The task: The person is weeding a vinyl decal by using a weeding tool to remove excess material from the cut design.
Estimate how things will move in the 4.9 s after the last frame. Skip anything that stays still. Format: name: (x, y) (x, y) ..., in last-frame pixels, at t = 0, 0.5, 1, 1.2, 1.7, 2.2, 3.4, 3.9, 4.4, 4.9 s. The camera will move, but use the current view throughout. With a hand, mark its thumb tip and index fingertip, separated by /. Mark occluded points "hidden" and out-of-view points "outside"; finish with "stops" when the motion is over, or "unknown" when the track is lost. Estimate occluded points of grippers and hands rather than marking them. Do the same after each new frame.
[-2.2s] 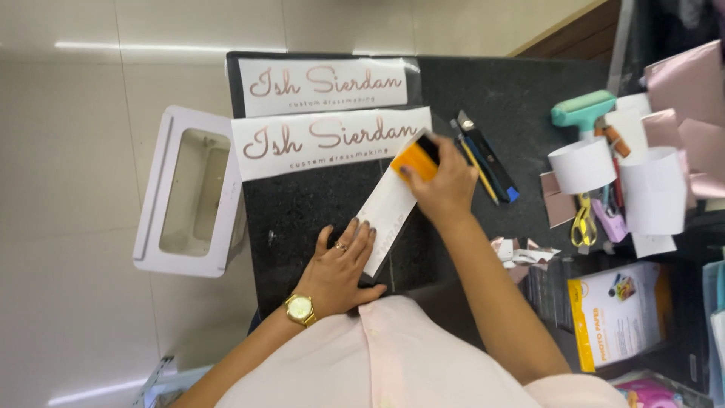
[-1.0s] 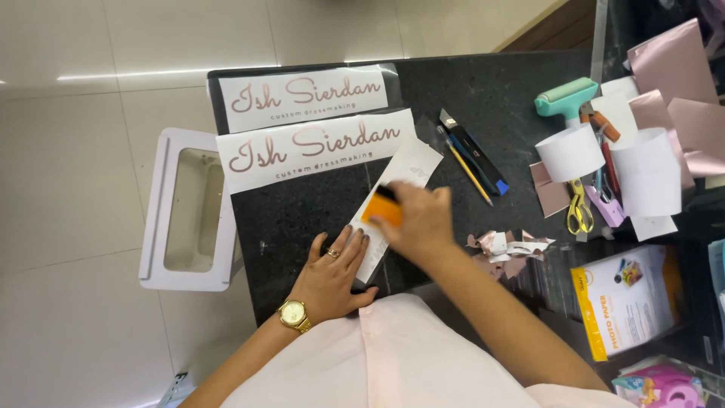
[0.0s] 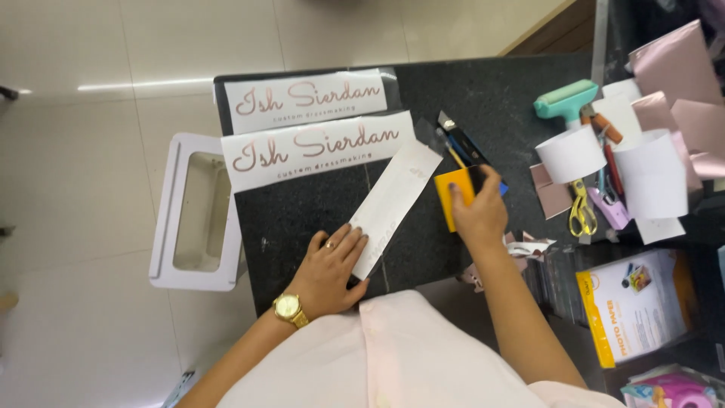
white backing paper strip: (392, 202) (408, 206) (400, 194) (401, 185) (473, 144) (541, 141) (513, 136) stops
clear transfer film with vinyl lettering: hidden (365, 268) (368, 246) (378, 232) (390, 217) (391, 202) (385, 207) (384, 215) (421, 204) (388, 204)
left hand: (365, 282)/(367, 239) (355, 284)/(364, 243) (353, 279)/(347, 253) (359, 285)/(347, 257) (360, 289)/(345, 258) (342, 245)/(336, 250) (338, 246)/(337, 228) (337, 252)/(338, 232) (359, 242)/(383, 222) (342, 206)/(347, 206)
right hand: (456, 188)/(485, 168) (368, 283)/(360, 265) (399, 203)/(403, 208) (424, 180)/(423, 184) (531, 136)/(528, 134) (609, 167)/(607, 168) (379, 250)/(367, 248) (417, 207)/(416, 205) (462, 193)/(478, 156) (403, 192)/(378, 158)

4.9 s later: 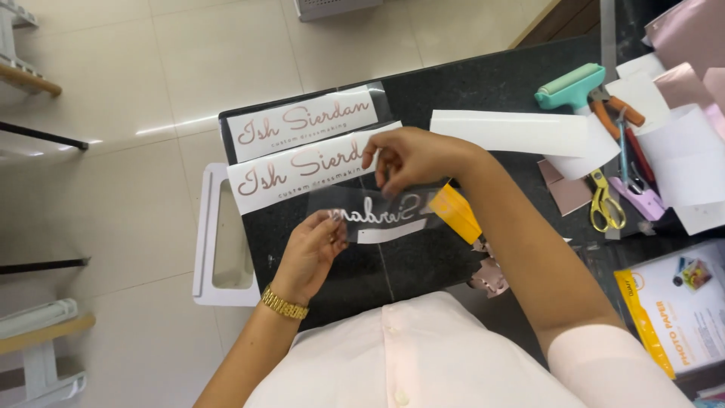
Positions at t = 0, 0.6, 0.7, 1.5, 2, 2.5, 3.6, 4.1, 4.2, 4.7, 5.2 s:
clear transfer film with vinyl lettering: (379, 213) (350, 229) (352, 227) (358, 215) (357, 214) (355, 216) (360, 223) stops
left hand: (336, 218)/(342, 217) (303, 261)/(308, 263) (306, 260)/(311, 263) (321, 263)/(326, 266) (322, 262)/(327, 264) (316, 261)/(288, 240) (342, 268)/(319, 267) (339, 268)/(276, 234) (340, 268)/(270, 238) (341, 265)/(290, 238) (343, 265)/(293, 238)
right hand: (391, 200)/(365, 169) (340, 266)/(343, 260) (337, 272)/(338, 266) (352, 259)/(354, 262) (354, 251)/(358, 253) (347, 261)/(349, 261) (349, 258)/(349, 257) (352, 254)/(354, 254) stops

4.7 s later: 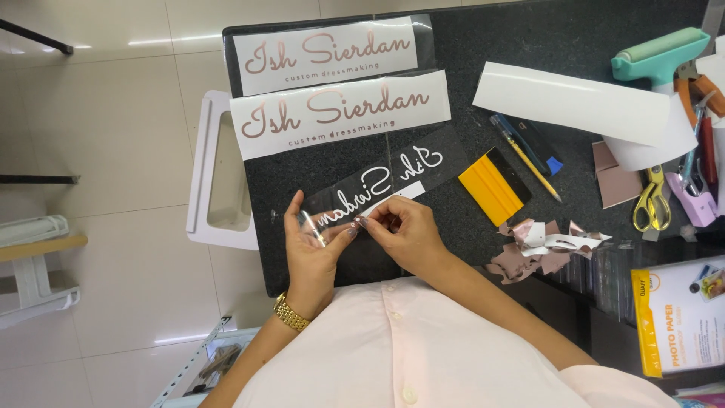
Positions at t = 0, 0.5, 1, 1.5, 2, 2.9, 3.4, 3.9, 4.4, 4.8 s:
left hand: (351, 232)/(297, 194) (353, 232)/(300, 194) (356, 235)/(308, 194) (357, 235)/(311, 195) (358, 236)/(313, 194) (356, 233)/(316, 194) stops
right hand: (366, 223)/(370, 223) (366, 227)/(371, 222) (365, 224)/(367, 217) (366, 223)/(369, 212) (367, 224)/(369, 210) (371, 225)/(370, 213) (372, 220)/(371, 213) (376, 216)/(376, 208) stops

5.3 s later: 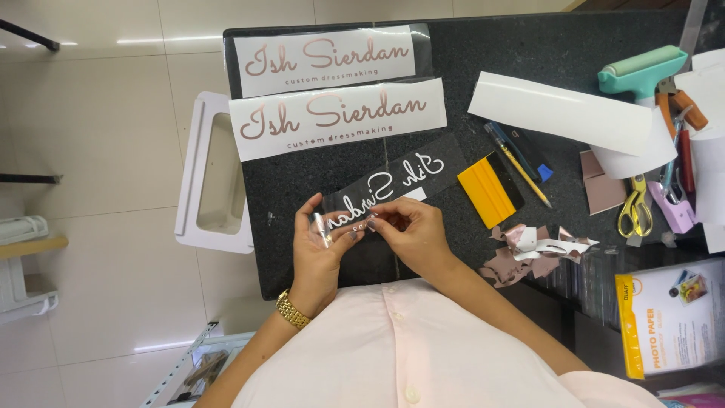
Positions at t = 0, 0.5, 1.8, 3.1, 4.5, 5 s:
clear transfer film with vinyl lettering: (383, 187) (384, 186) (384, 186) (386, 184) (396, 197) (374, 210)
left hand: (355, 236)/(317, 196) (354, 234)/(318, 194) (356, 235)/(319, 192) (357, 233)/(324, 190) (367, 234)/(370, 229) (359, 239)/(358, 237)
right hand: (372, 221)/(373, 209) (368, 221)/(373, 213) (367, 222)/(372, 217) (370, 221)/(374, 214) (381, 238)/(381, 226) (539, 195)/(541, 189)

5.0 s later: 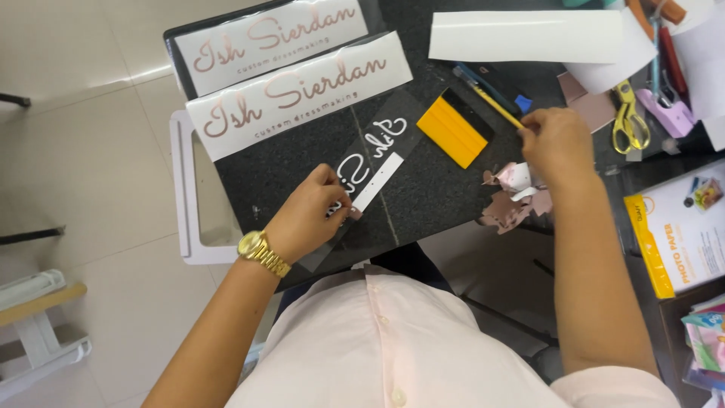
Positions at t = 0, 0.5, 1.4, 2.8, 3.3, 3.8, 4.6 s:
yellow pen-style weeding tool: (493, 102) (545, 203) (377, 269) (448, 202) (442, 140) stops
left hand: (347, 214)/(346, 212) (360, 206)/(357, 208) (347, 201)/(349, 199) (351, 203)/(352, 201) (352, 204)/(353, 200) (339, 188)/(347, 179) (343, 215)/(334, 191)
right hand: (524, 131)/(525, 125) (504, 176)/(513, 175) (356, 228)/(358, 235) (425, 193)/(424, 185) (368, 218)/(378, 201) (359, 202)/(360, 202) (363, 204)/(362, 203)

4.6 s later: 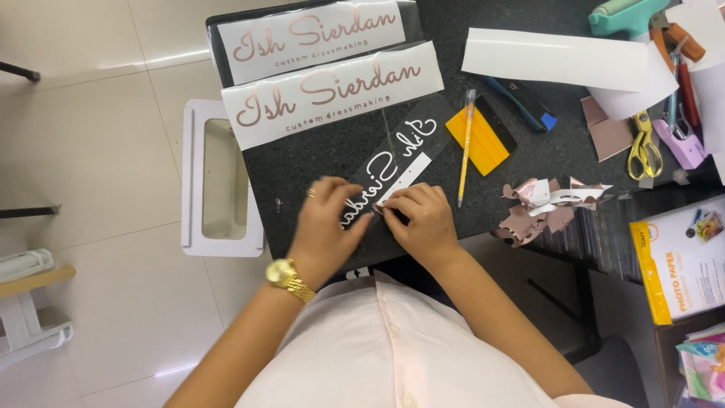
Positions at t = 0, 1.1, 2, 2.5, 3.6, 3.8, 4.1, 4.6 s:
left hand: (367, 214)/(361, 190) (373, 219)/(365, 187) (374, 220)/(365, 186) (372, 220)/(364, 188) (371, 217)/(366, 216) stops

